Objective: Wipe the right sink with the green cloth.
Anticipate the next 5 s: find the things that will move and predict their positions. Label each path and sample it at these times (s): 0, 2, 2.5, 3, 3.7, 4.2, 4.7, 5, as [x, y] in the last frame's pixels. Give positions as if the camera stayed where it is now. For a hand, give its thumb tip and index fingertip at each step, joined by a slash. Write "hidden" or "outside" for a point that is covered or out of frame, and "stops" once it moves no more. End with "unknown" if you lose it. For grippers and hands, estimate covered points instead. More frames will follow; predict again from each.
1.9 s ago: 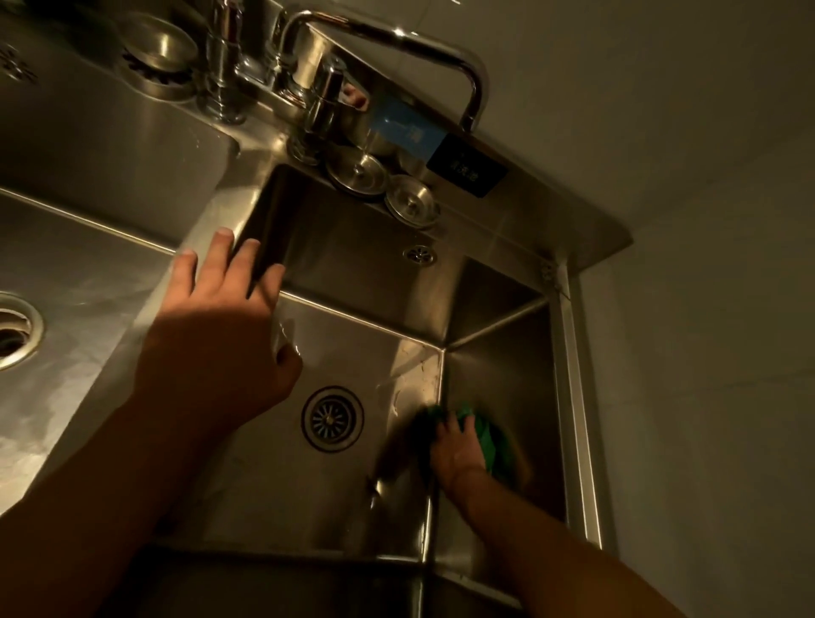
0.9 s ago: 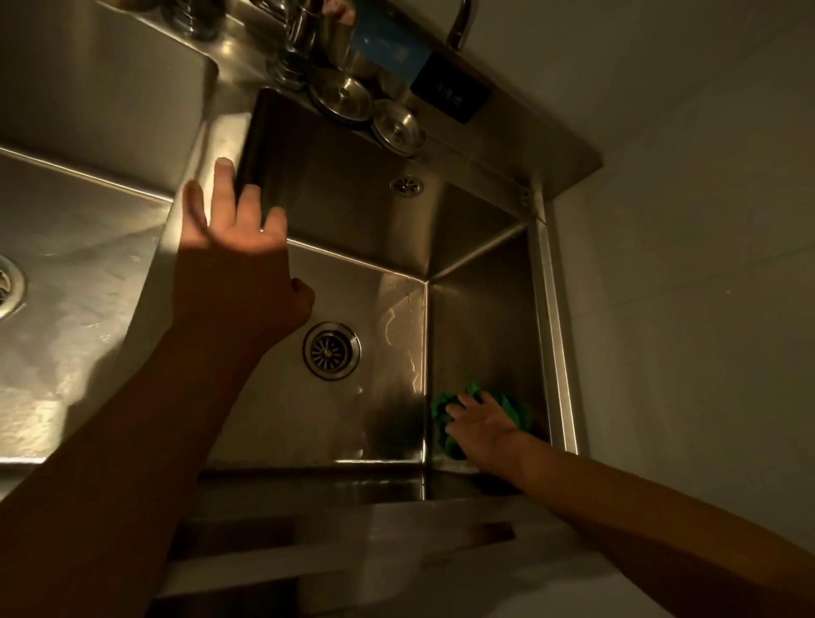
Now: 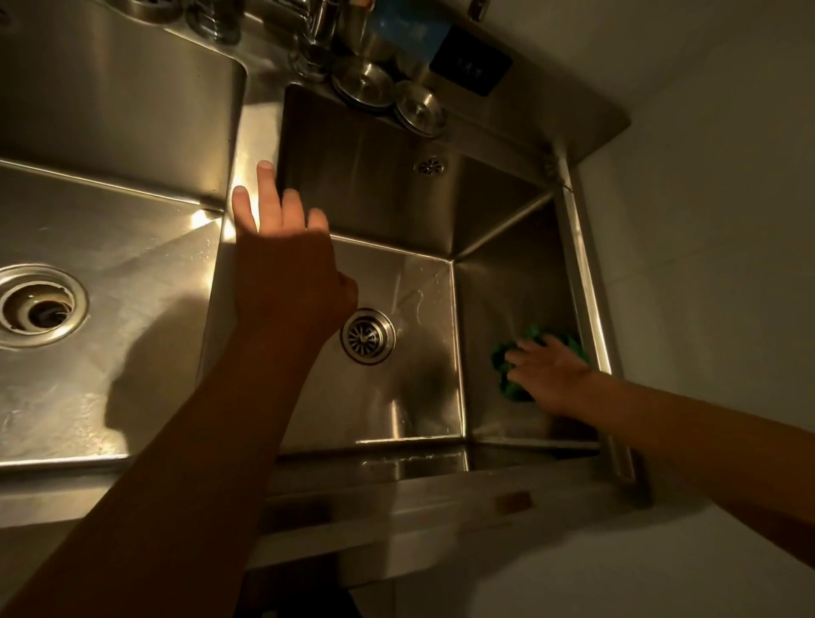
green cloth: [535, 363] hidden hidden [305, 344] [314, 312] [312, 321] [317, 353] [306, 278]
left hand: [332, 273]/[305, 232] [302, 376]/[276, 314] [306, 375]/[279, 316] [299, 369]/[281, 314] [305, 263]/[272, 185] [299, 279]/[270, 191] [320, 286]/[289, 206] [311, 280]/[287, 207]

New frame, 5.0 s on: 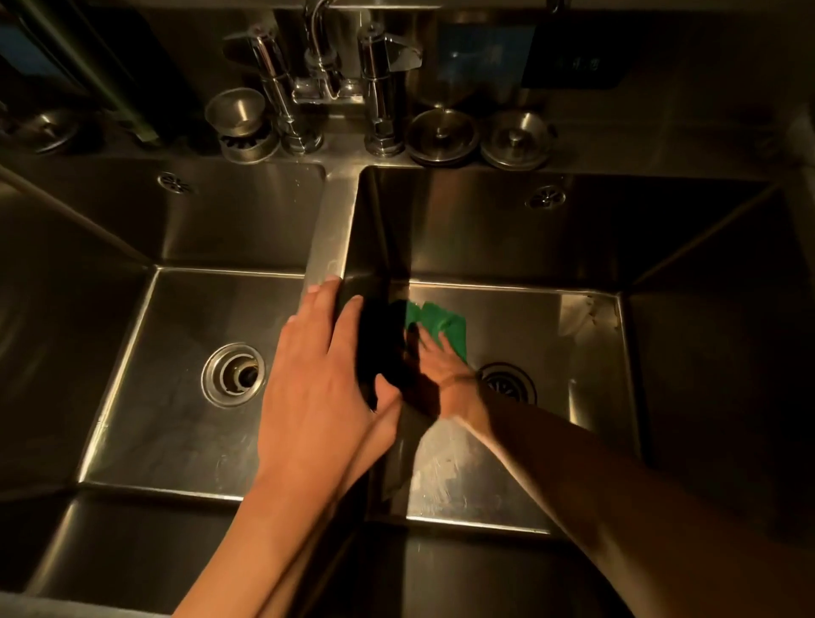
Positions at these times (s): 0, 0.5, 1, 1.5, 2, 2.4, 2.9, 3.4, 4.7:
green cloth: [427, 338] [445, 345] [443, 463] [518, 321] [555, 431] [436, 464] [442, 324] [582, 342] [430, 329]
left hand: [381, 372]/[353, 300] [385, 383]/[359, 310] [383, 388]/[359, 315] [384, 386]/[358, 312] [386, 392]/[361, 318] [385, 389]/[361, 316] [382, 386]/[359, 313] [384, 385]/[358, 313] [385, 386]/[364, 317]
right hand: [409, 371]/[399, 333] [415, 383]/[423, 340] [451, 502]/[422, 471] [496, 341]/[502, 306] [542, 484]/[530, 432] [436, 515]/[417, 488] [426, 352]/[416, 314] [576, 379]/[584, 332] [409, 344]/[400, 329]

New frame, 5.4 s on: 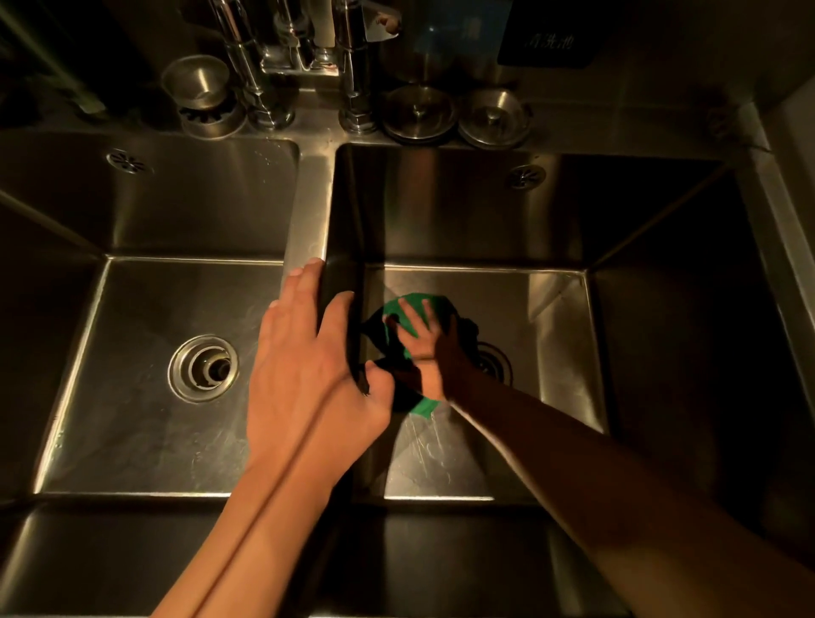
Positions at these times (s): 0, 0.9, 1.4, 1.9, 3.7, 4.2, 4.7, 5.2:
green cloth: [418, 342] [434, 421] [451, 316] [535, 387] hidden [440, 320] [560, 382] [543, 495]
left hand: [372, 365]/[345, 298] [382, 371]/[344, 281] [375, 367]/[327, 274] [376, 366]/[332, 279] [375, 368]/[334, 282] [371, 366]/[333, 283] [375, 365]/[335, 283] [374, 370]/[341, 299]
right hand: [387, 366]/[390, 319] [413, 475]/[415, 453] [422, 331]/[416, 294] [518, 418]/[508, 376] unknown

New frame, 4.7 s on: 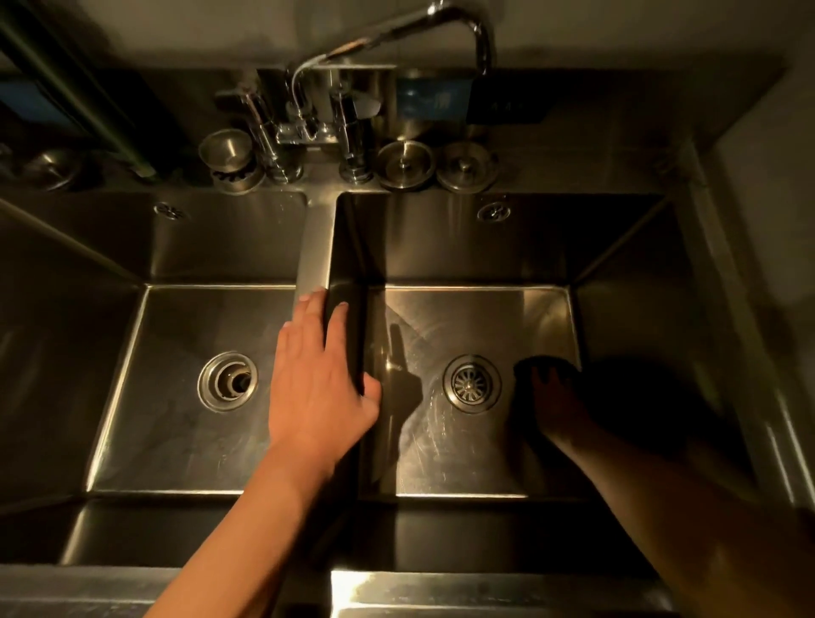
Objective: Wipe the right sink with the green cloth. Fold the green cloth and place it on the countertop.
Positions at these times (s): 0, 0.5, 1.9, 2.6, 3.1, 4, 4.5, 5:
green cloth: [545, 389] [515, 484] outside outside hidden outside outside outside
left hand: [370, 373]/[336, 306] [367, 376]/[340, 320] outside outside unknown
right hand: [542, 400]/[539, 364] [532, 483]/[500, 442] outside/[519, 599] outside unknown

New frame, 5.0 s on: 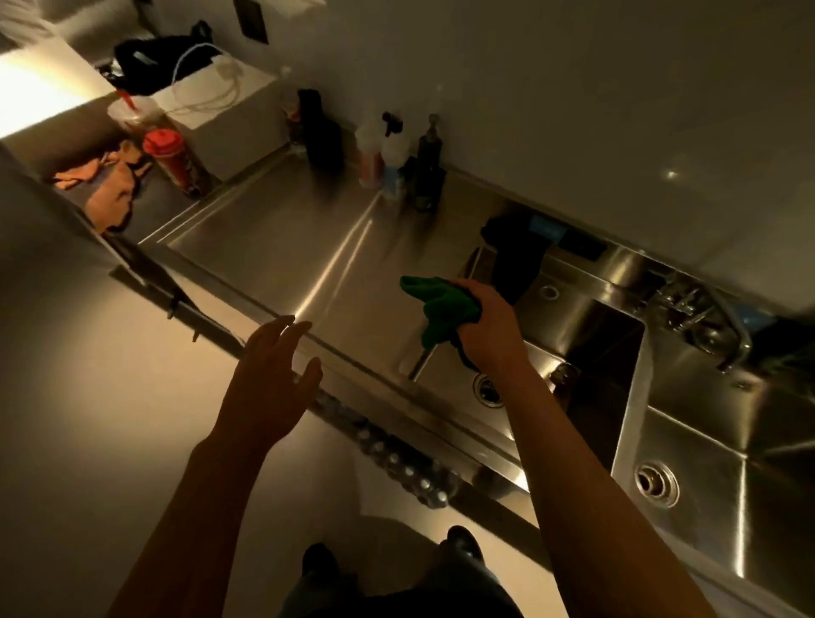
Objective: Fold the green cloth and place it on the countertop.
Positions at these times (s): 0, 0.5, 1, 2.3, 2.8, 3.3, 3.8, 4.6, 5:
green cloth: [444, 310] [429, 304] [427, 275] [359, 281] [359, 278] [365, 290] [359, 280] [350, 258] [356, 235]
left hand: [318, 364]/[307, 327] [293, 335]/[295, 297] [303, 266]/[305, 237] [308, 232]/[321, 221] [344, 262]/[357, 247] [355, 296]/[369, 285] [345, 238]/[347, 240] [345, 186]/[347, 187] [333, 159]/[340, 165]
right hand: [459, 324]/[454, 285] [445, 321]/[449, 284] [434, 284]/[442, 258] [329, 295]/[372, 278] [366, 288]/[397, 276] [367, 298]/[378, 295] [401, 287]/[404, 278] [391, 296]/[392, 287] [419, 276]/[417, 264]

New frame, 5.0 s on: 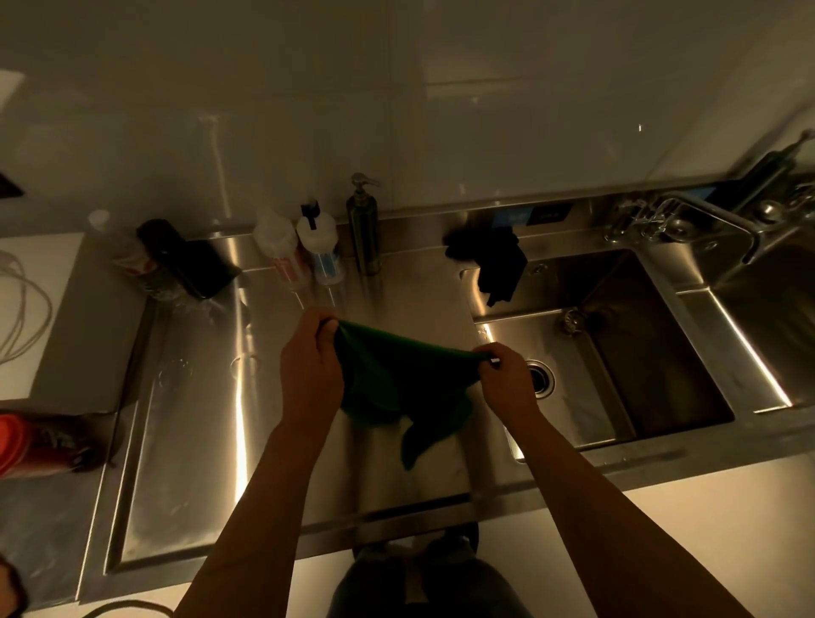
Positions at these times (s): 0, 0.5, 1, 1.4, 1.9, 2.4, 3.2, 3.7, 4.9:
green cloth: [405, 380] [396, 372] [402, 371] [430, 404] [422, 406] [414, 418] [410, 425] [407, 399] [406, 382]
left hand: [325, 322]/[337, 323] [293, 336]/[308, 336] [447, 416]/[453, 422] [401, 423]/[403, 398] [390, 461]/[363, 422] [361, 384]/[359, 367] [356, 352]/[356, 345] [344, 313]/[335, 311] [388, 514]/[382, 491]
right hand: [485, 364]/[472, 353] [483, 336]/[469, 329] [468, 336]/[451, 323] [457, 395]/[464, 378] [433, 454]/[437, 389] [422, 382]/[419, 350] [426, 338]/[418, 325] [460, 299]/[458, 293] [425, 485]/[423, 468]

